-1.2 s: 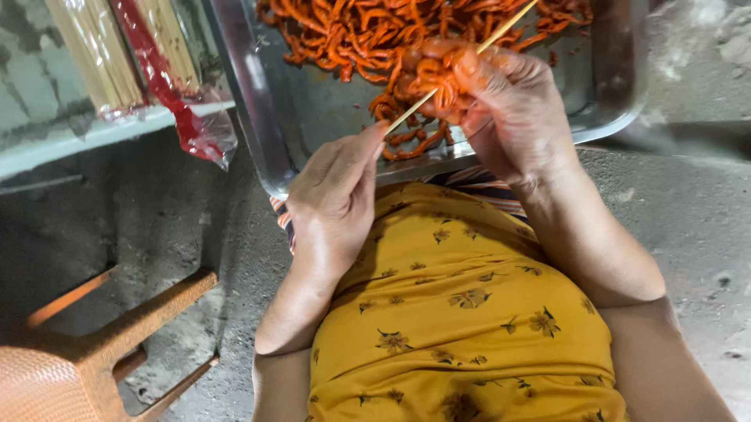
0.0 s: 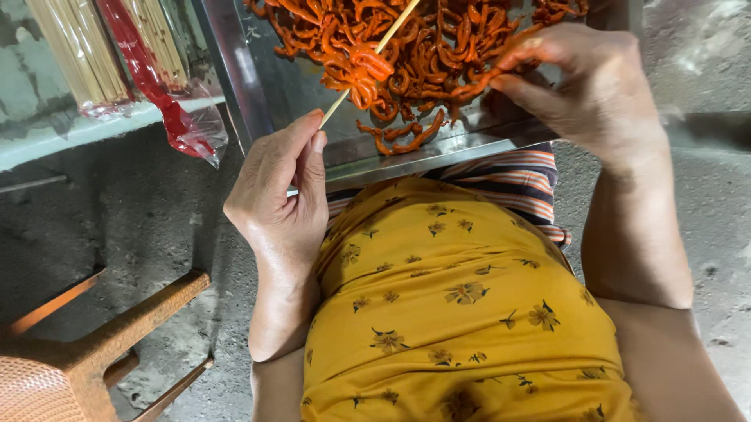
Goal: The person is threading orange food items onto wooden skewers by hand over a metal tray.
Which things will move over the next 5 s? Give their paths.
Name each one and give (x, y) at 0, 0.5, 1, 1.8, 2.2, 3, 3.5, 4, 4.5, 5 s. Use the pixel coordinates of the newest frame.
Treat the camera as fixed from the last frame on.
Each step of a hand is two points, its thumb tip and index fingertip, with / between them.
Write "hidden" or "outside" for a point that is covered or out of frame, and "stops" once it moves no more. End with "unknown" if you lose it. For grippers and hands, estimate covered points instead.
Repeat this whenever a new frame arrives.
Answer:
wooden skewer: (366, 63) (364, 62) (412, 76) (431, 84) (432, 89) (441, 93) (439, 83) (438, 88) (439, 88) (432, 94)
orange food strand: (357, 75) (351, 76) (390, 96) (404, 106) (405, 110) (411, 111) (408, 109) (412, 109) (411, 110) (405, 116)
orange food strand: (490, 75) (502, 55) (521, 27) (507, 48) (509, 53) (501, 57) (493, 38) (506, 34) (501, 37) (496, 41)
left hand: (322, 131)/(312, 115) (317, 134)/(307, 119) (347, 144)/(343, 127) (362, 144)/(358, 129) (358, 144)/(356, 131) (365, 145)/(363, 129) (365, 146)/(363, 131) (368, 148)/(367, 132) (367, 148)/(366, 132) (359, 160)/(361, 141)
right hand: (508, 80)/(512, 66) (535, 65)/(523, 32) (565, 16)/outside (539, 23)/(527, 13) (537, 30)/(528, 12) (520, 61)/(521, 20) (537, 33)/(508, 45) (543, 28)/(527, 17) (546, 31)/(533, 22) (534, 38)/(527, 20)

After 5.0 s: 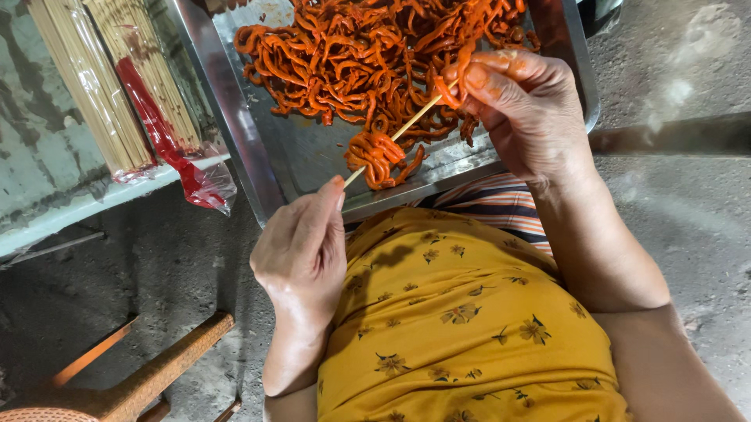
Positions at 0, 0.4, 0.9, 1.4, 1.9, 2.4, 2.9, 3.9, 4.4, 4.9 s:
wooden skewer: (397, 135) (398, 133) (398, 140) (399, 137) (403, 138) (406, 137) (412, 132) (416, 124) (413, 127) (416, 131)
orange food strand: (374, 156) (377, 154) (375, 161) (378, 155) (382, 157) (384, 156) (391, 148) (395, 143) (392, 146) (392, 150)
orange food strand: (452, 82) (445, 89) (444, 99) (457, 95) (458, 97) (461, 92) (469, 90) (460, 84) stops
left hand: (338, 197)/(335, 182) (343, 200)/(340, 185) (338, 195)/(333, 183) (340, 189)/(337, 179) (342, 188)/(341, 177) (345, 193)/(344, 180) (354, 185)/(352, 170) (364, 178)/(359, 165) (362, 181)/(356, 167) (360, 187)/(357, 173)
right hand: (484, 77)/(476, 62) (471, 88)/(468, 73) (457, 114)/(452, 69) (490, 81)/(475, 60) (494, 76)/(485, 63) (493, 77)/(497, 68) (503, 77)/(501, 62) (508, 72)/(500, 53) (498, 76)/(499, 58) (491, 82)/(498, 69)

